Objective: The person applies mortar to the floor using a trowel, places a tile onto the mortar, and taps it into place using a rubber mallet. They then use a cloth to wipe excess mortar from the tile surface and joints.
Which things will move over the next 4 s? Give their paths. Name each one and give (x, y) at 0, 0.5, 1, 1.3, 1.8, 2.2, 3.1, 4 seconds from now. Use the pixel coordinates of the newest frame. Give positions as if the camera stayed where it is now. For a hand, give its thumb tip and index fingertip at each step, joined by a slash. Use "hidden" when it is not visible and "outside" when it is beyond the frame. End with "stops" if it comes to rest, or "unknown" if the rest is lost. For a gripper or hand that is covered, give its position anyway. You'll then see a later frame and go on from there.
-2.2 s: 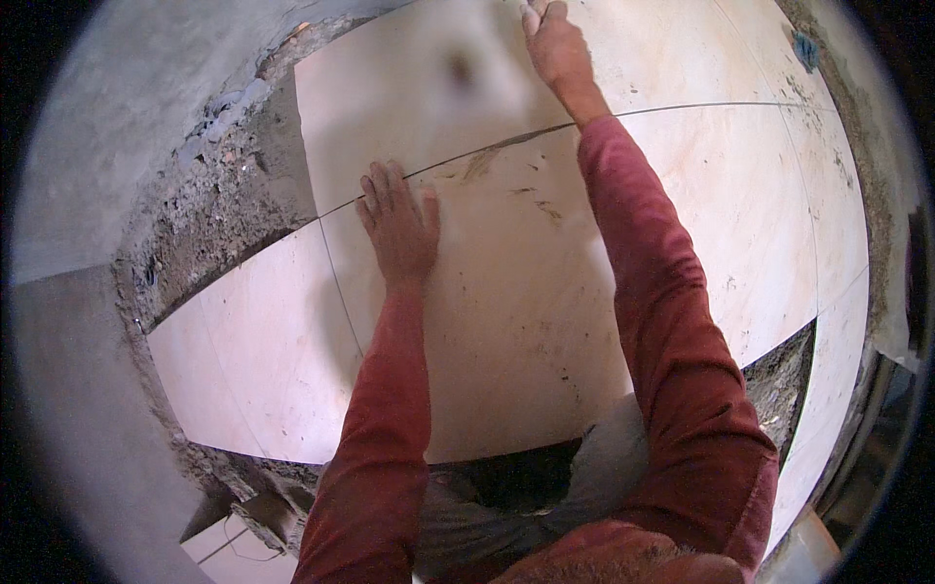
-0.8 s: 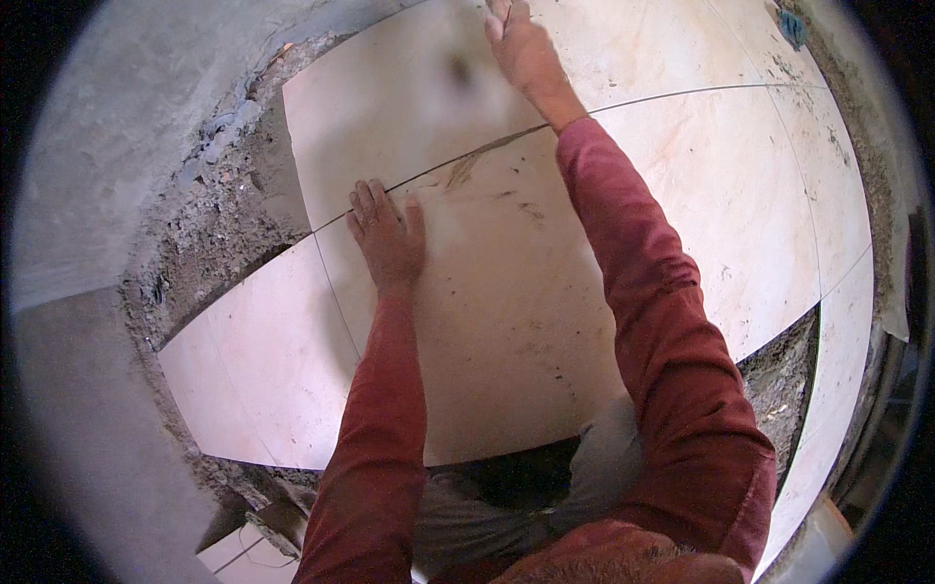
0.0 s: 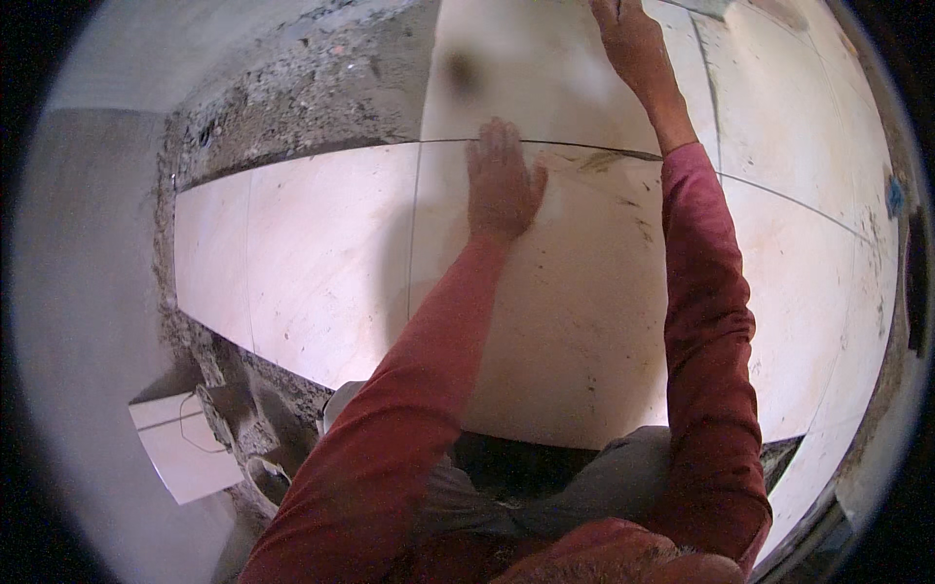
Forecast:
rubber mallet with wooden handle: (592, 12) (520, 3) (551, 25) (572, 41) (530, 93) (505, 85) (753, 127) (736, 108)
right hand: (597, 8)/outside (521, 18)/(525, 4) (528, 29)/(545, 21) (571, 72)/(595, 78) (563, 134)/(586, 129) (547, 141)/(570, 136) (739, 150)/(741, 158) (728, 162)/(735, 165)

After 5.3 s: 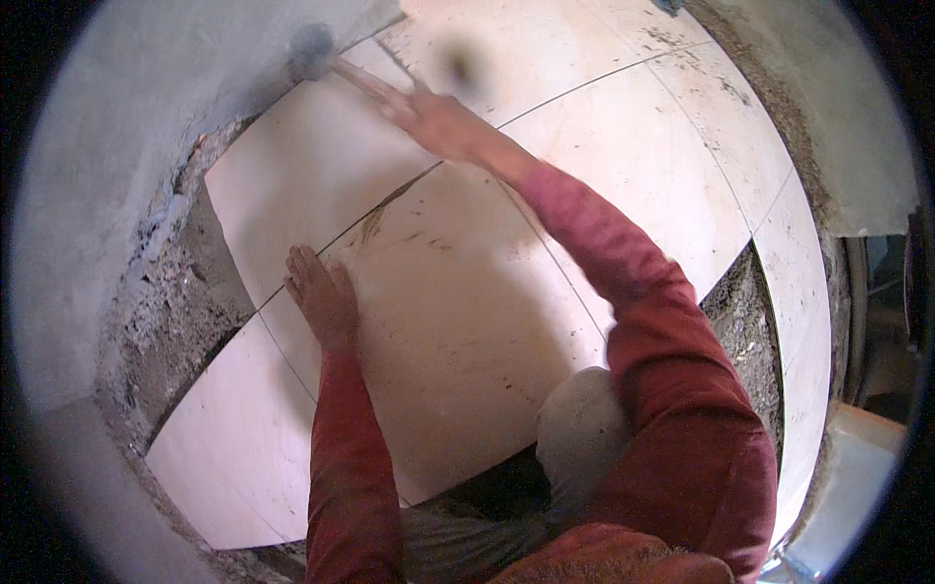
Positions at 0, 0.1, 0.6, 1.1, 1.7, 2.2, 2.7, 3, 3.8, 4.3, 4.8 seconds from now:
rubber mallet with wooden handle: (359, 77) (496, 102) (657, 231) (661, 237) (727, 100) (742, 91) (755, 84) (762, 80) (715, 129) (704, 131) (706, 112)
left hand: (334, 264)/(301, 247) (337, 257)/(305, 241) (497, 210)/(488, 177) (585, 141)/(562, 104) (591, 143)/(566, 103) (586, 147)/(565, 110) (583, 153)/(564, 119) (585, 144)/(568, 111) (598, 145)/(571, 107) (596, 146)/(570, 108) (585, 143)/(561, 107)
right hand: (386, 114)/(408, 105) (530, 161)/(542, 157) (644, 267)/(646, 275) (656, 209)/(656, 176) (756, 130)/(750, 132) (707, 5)/(729, 12) unknown

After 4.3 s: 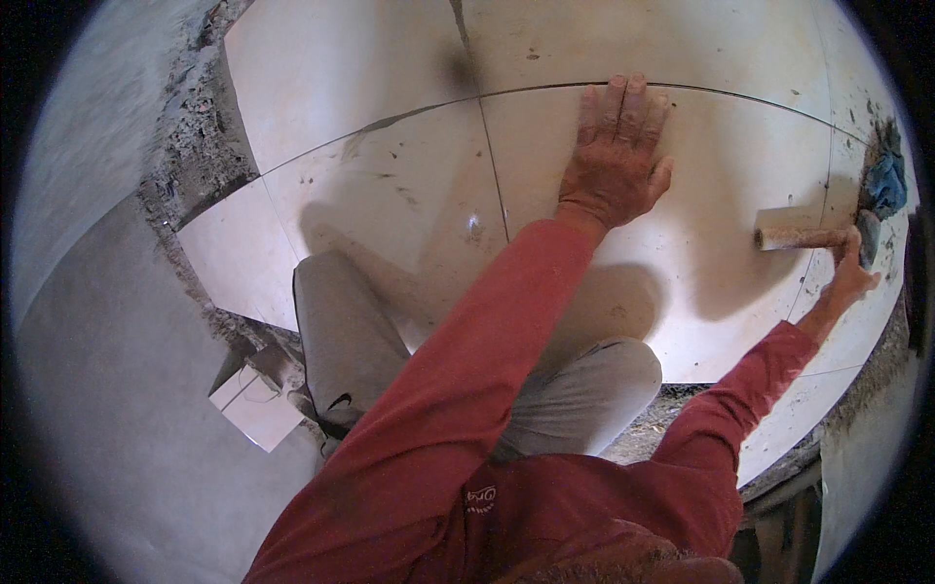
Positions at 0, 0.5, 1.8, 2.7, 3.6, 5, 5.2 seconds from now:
rubber mallet with wooden handle: (825, 238) (831, 258) (760, 110) (857, 241) (750, 244) stops
blue cloth rag: (884, 178) (884, 178) (884, 178) (884, 178) (882, 138) (465, 3) (479, 61)
right hand: (851, 227)/(866, 259) (839, 235)/(829, 230) (746, 115)/(748, 123) (901, 201)/(887, 181) (869, 136)/(883, 135) (479, 14)/outside (491, 87)/(481, 52)

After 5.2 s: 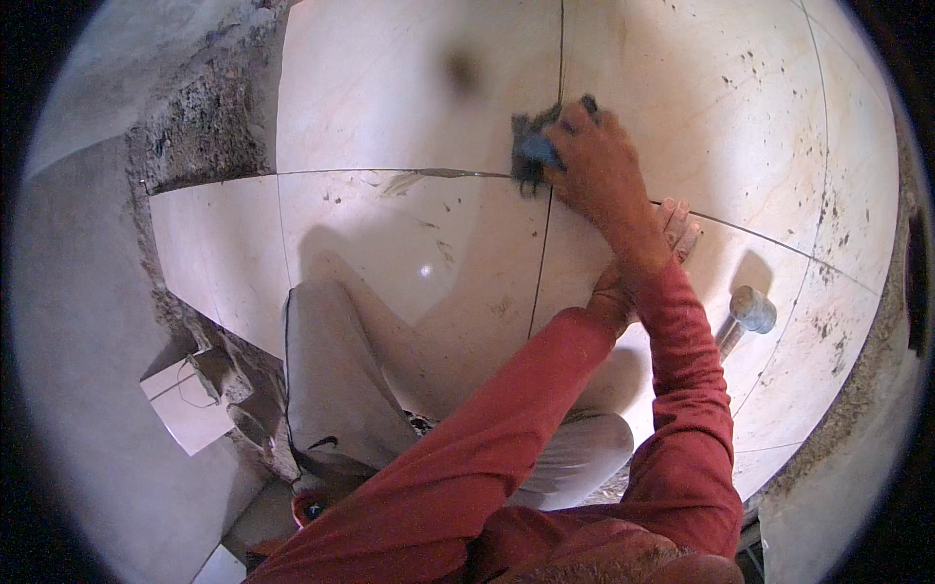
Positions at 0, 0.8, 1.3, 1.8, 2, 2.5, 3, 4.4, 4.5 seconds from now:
blue cloth rag: (544, 143) (556, 128) (571, 173) (212, 196) (213, 127) outside (812, 147) (825, 254) (819, 274)
left hand: (684, 281)/(695, 229) (688, 282)/(693, 235) (404, 287)/(366, 266) (426, 293)/(379, 265) (417, 300)/(370, 276) (406, 300)/(360, 274) (407, 296)/(368, 271) (373, 284)/(346, 263) (363, 286)/(338, 264)
right hand: (551, 171)/(553, 137) (550, 132)/(562, 107) (560, 188)/(580, 166) (217, 183)/(227, 162) (224, 128)/(230, 93) outside (840, 142)/(848, 159) (865, 232)/(875, 216) (813, 128)/(820, 119)

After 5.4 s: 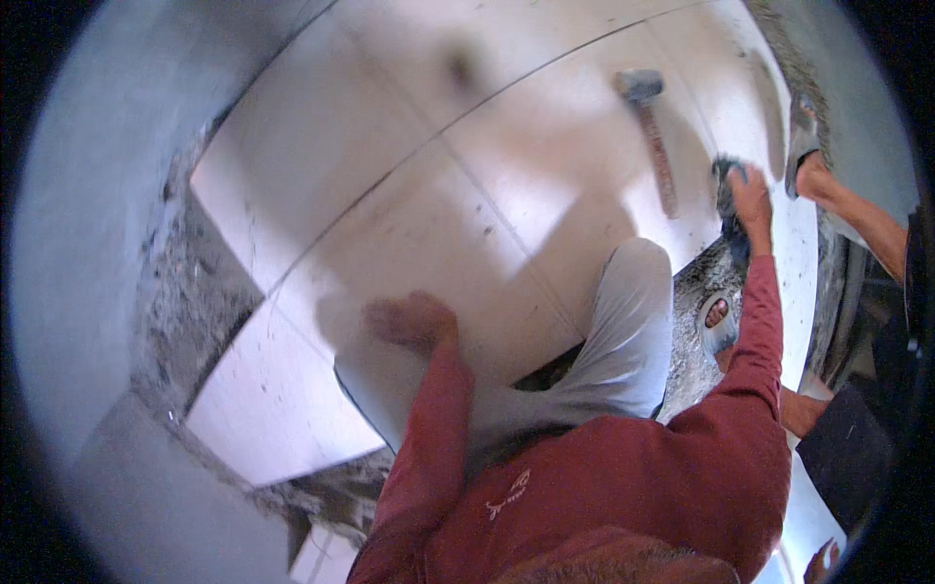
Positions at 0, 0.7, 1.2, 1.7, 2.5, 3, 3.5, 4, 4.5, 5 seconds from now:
blue cloth rag: (732, 201) (463, 146) (425, 54) (515, 180) (292, 283) (530, 131) (295, 244) (264, 195) (286, 338) (304, 380)
left hand: (409, 291)/(370, 302) (417, 300)/(375, 309) (421, 295)/(376, 304) (422, 294)/(378, 304) (417, 295)/(375, 307) (413, 284)/(376, 292) (339, 340)/(316, 354) (345, 341)/(317, 356) (350, 341)/(320, 354) (348, 343)/(329, 355)
right hand: (733, 170)/(742, 164) (430, 123)/(427, 100) (381, 42)/(380, 31) (479, 163)/(471, 138) (310, 288)/(301, 280) (521, 116)/(539, 103) (310, 283)/(306, 265) (249, 161)/(247, 145) (289, 342)/(276, 333) (264, 199)/(255, 175)

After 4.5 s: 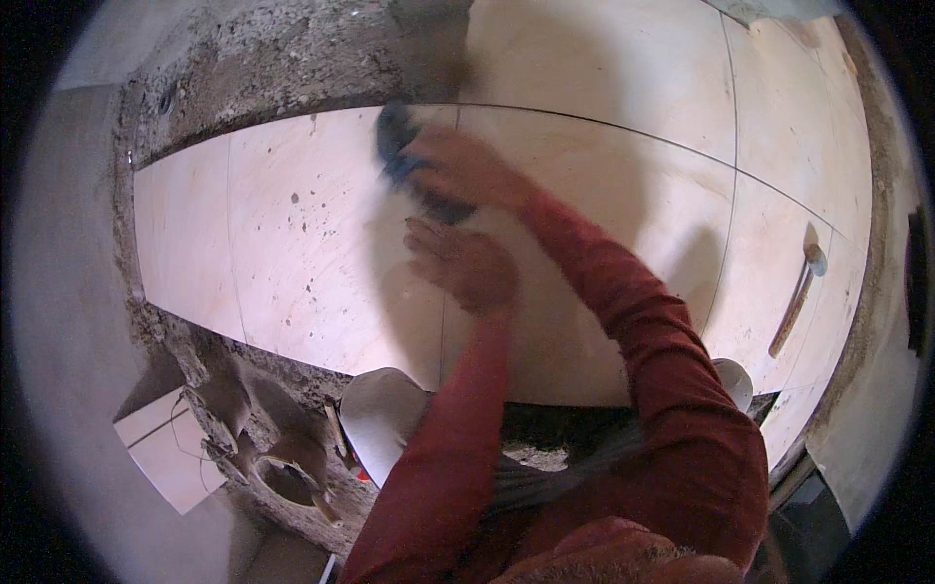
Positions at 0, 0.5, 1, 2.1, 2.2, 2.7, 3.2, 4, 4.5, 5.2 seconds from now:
blue cloth rag: (411, 164) (386, 229) (386, 229) (497, 104) (545, 105) (795, 200) (549, 39) (745, 81) (730, 179) (702, 50)
left hand: (472, 236)/(429, 218) (469, 236)/(431, 228) (477, 236)/(437, 225) (457, 229)/(422, 215) (454, 232)/(418, 217) (454, 233)/(414, 216) (453, 240)/(417, 222) (448, 253)/(412, 231) (439, 250)/(407, 231) (467, 256)/(423, 237)
right hand: (420, 169)/(410, 146) (562, 34)/(578, 13) outside (496, 126)/(492, 105) (556, 130)/(559, 106) (788, 178)/(798, 166) (467, 14)/(461, 3) (732, 25)/(731, 19) (733, 181)/(728, 160) (655, 21)/outside

